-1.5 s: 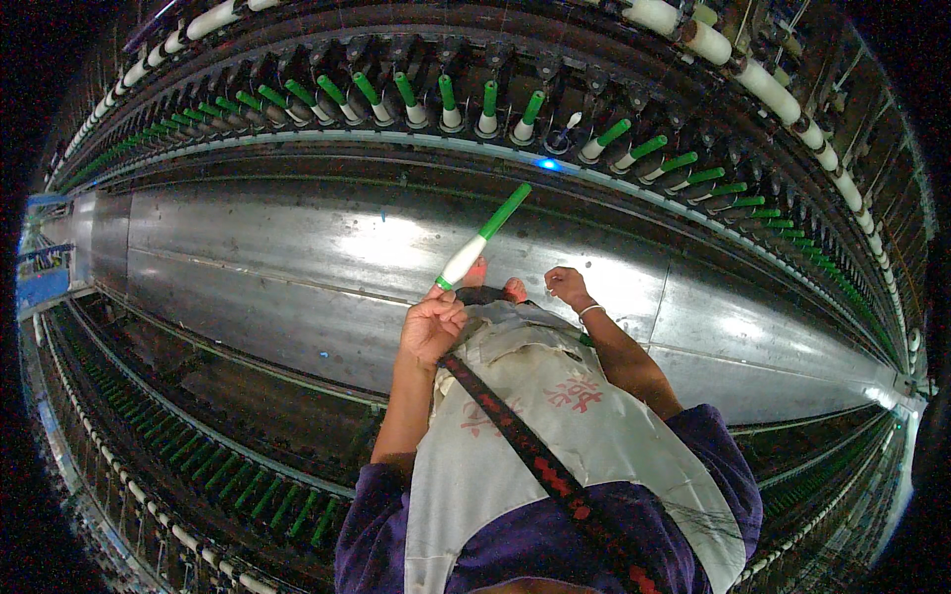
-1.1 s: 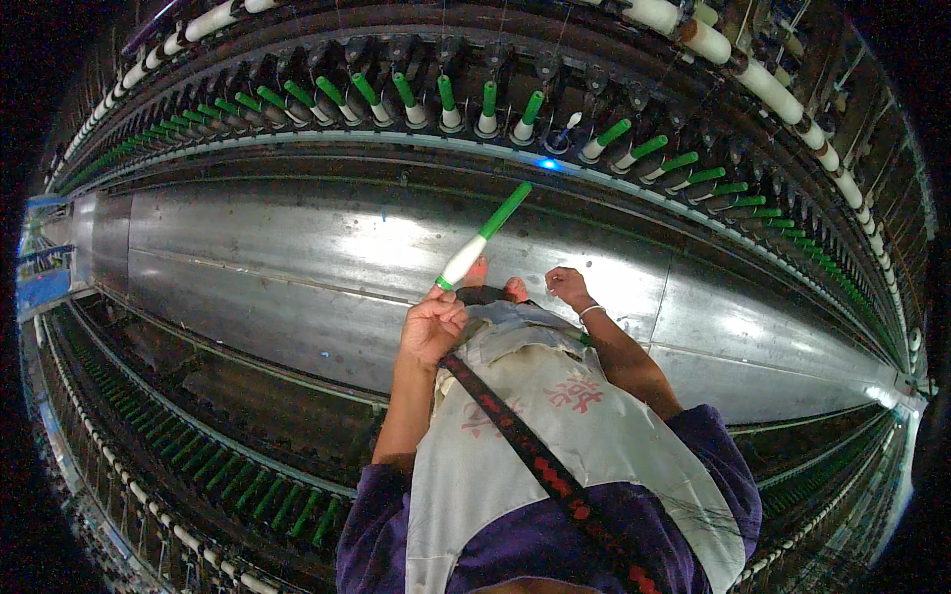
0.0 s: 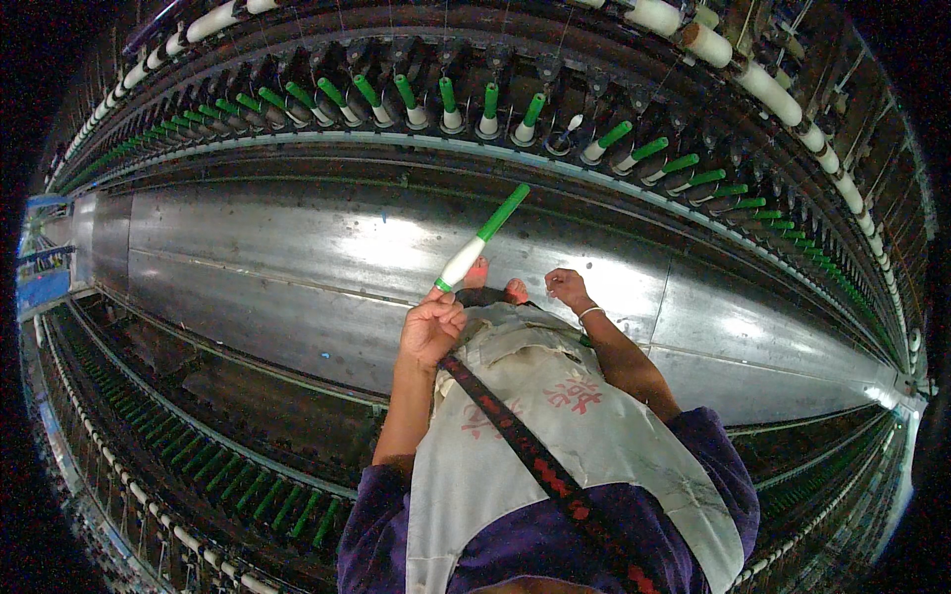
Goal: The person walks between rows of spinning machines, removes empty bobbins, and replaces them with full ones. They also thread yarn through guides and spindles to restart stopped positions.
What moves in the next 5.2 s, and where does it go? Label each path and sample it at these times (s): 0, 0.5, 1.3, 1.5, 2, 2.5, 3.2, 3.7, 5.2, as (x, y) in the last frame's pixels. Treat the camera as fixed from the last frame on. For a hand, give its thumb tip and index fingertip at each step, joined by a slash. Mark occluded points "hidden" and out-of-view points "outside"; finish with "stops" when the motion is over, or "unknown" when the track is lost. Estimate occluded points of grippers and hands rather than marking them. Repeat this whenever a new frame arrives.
green bobbin with white yarn: (481, 238) (482, 239) (484, 238) (484, 238) (484, 238) (484, 237) (484, 239) (484, 240) (496, 276)
right hand: (546, 281)/(545, 283) (548, 283)/(545, 283) (547, 280)/(545, 282) (547, 281)/(545, 282) (546, 283)/(544, 282) (546, 282)/(544, 283) (548, 281)/(545, 284) (547, 282)/(546, 285) (575, 207)/(574, 201)

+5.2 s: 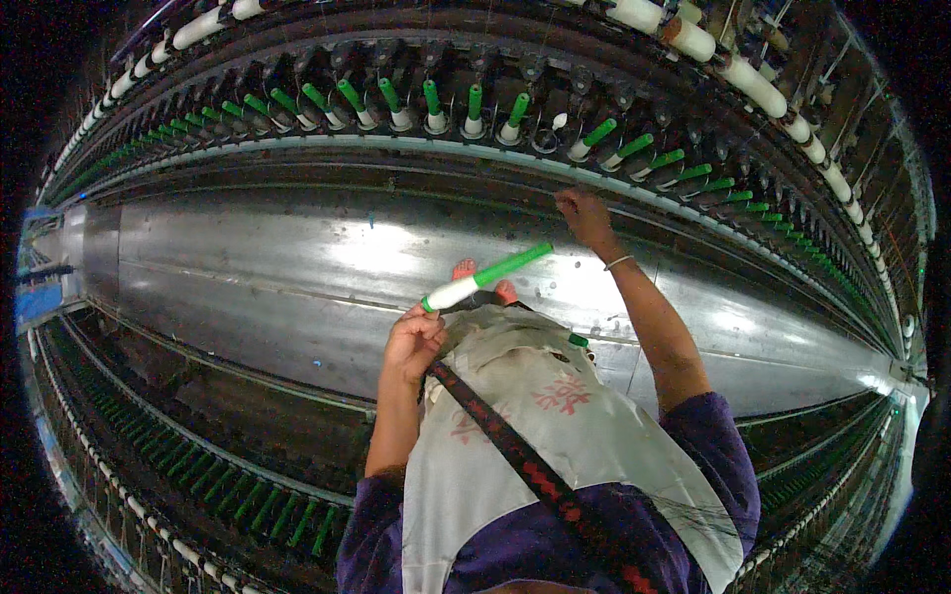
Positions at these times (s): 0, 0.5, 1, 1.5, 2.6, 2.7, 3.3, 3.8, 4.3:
green bobbin with white yarn: (484, 278) (451, 220) (451, 188) (485, 178) (484, 191) (490, 198) (523, 244) (483, 274) (382, 206)
left hand: (432, 321)/(431, 303) (412, 298)/(405, 283) (413, 275)/(412, 261) (427, 241)/(434, 261) (422, 254)/(430, 267) (427, 256)/(432, 272) (463, 288)/(442, 253) (463, 304)/(460, 285) (392, 228)/(395, 207)
right hand: (563, 206)/(561, 200) (556, 142)/(557, 139) (563, 303)/(559, 310) (524, 273)/(521, 251) (538, 230)/(535, 229) (572, 189)/(572, 186) (589, 154)/(583, 161) (739, 188)/(740, 188) (667, 314)/(651, 310)

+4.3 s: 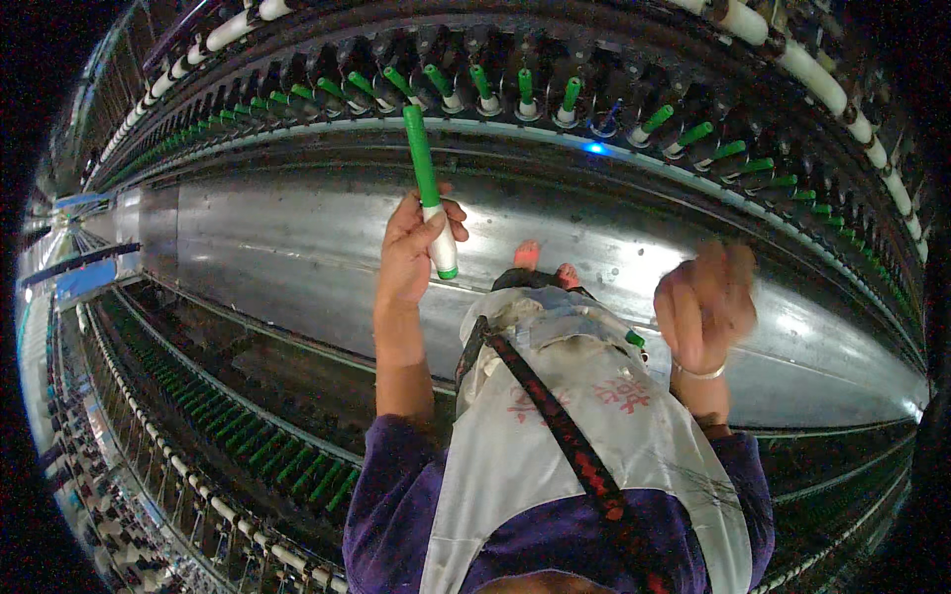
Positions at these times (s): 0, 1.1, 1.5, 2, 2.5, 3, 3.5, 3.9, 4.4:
green bobbin with white yarn: (429, 193) (313, 172) (363, 189) (550, 144) (615, 97) (605, 111) hidden hidden hidden
left hand: (441, 215)/(444, 194) (316, 163)/(317, 164) (363, 178)/(360, 174) (552, 148)/(549, 131) (619, 107)/(629, 84) (601, 153)/(600, 103) (553, 211)/(569, 194) (663, 98)/(672, 65) (636, 117)/(646, 86)
right hand: (708, 326)/(692, 320) (563, 151)/(594, 118) (600, 161)/(604, 135) (681, 211)/(682, 208) (674, 179)/(669, 190) (666, 24)/(654, 26) (567, 119)/(560, 117) outside outside

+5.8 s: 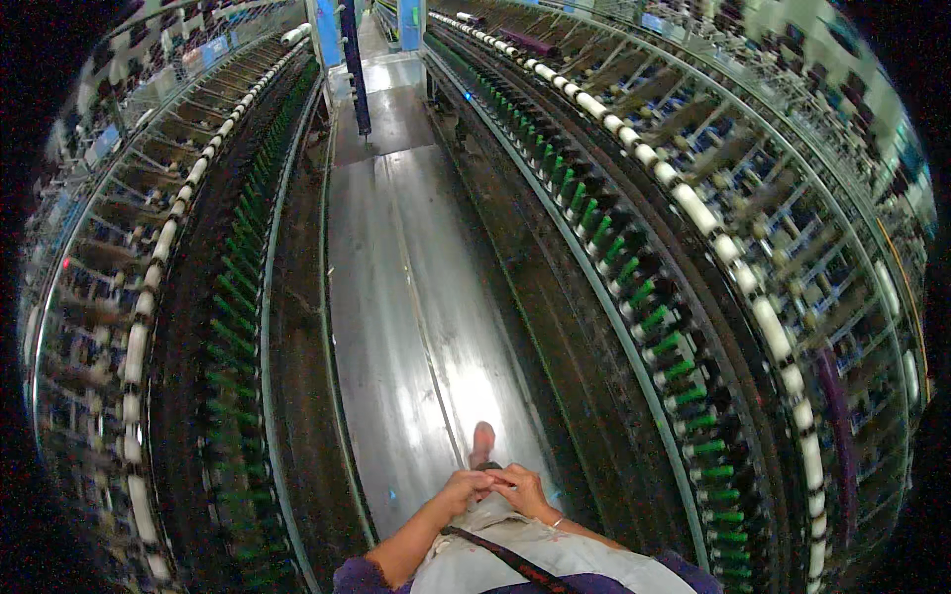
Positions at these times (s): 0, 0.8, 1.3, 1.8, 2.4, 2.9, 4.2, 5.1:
green bobbin with white yarn: hidden hidden hidden (481, 88) (463, 46) (447, 61) (442, 73) (420, 87)
left hand: (491, 480)/(496, 477) (341, 205)/(340, 199) (412, 135)/(419, 133) (479, 89)/(483, 88) (467, 38)/(465, 40) (450, 58)/(453, 58) (444, 69)/(447, 71) (417, 93)/(425, 91)
right hand: (497, 486)/(494, 472) (411, 244)/(411, 245) (430, 164)/(433, 168) (434, 119)/(438, 120) (435, 83)/(437, 82) (448, 71)/(450, 71) (429, 93)/(432, 97) (465, 106)/(466, 108)

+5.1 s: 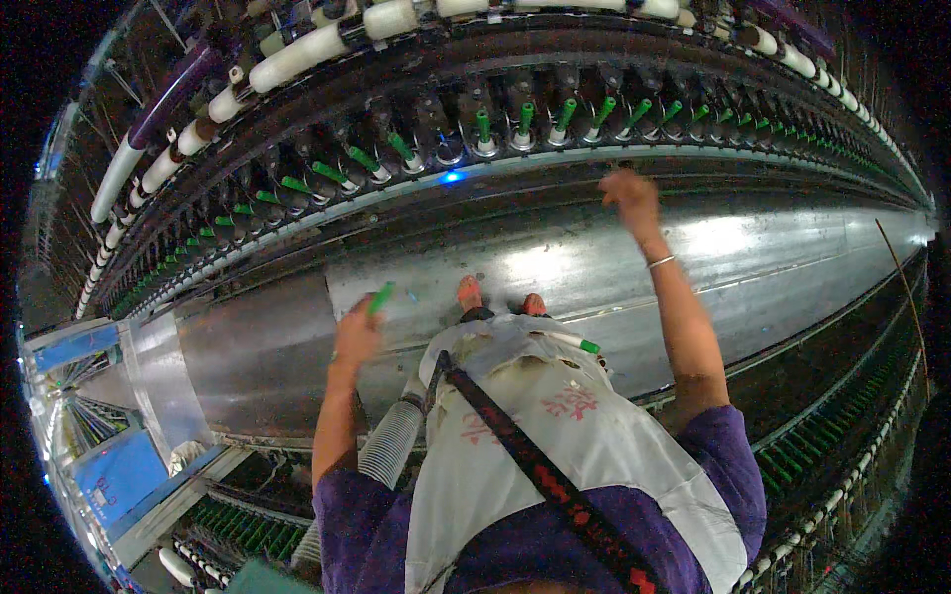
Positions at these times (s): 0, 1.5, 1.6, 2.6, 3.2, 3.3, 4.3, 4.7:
green bobbin with white yarn: (371, 309) (300, 282) (315, 275) (427, 140) (427, 140) (427, 140) hidden hidden
left hand: (377, 314)/(371, 295) (289, 276)/(284, 277) (306, 271)/(304, 271) (468, 145)/(445, 117) (449, 225)/(456, 197) (452, 204)/(457, 176) (401, 273)/(400, 250) (216, 182)/(194, 156)
right hand: (599, 194)/(599, 192) (469, 172)/(464, 162) (498, 175)/(489, 165) (385, 48)/(383, 59) (390, 150)/(392, 150) (388, 119)/(394, 114) (531, 270)/(537, 253) (540, 343)/(541, 335)

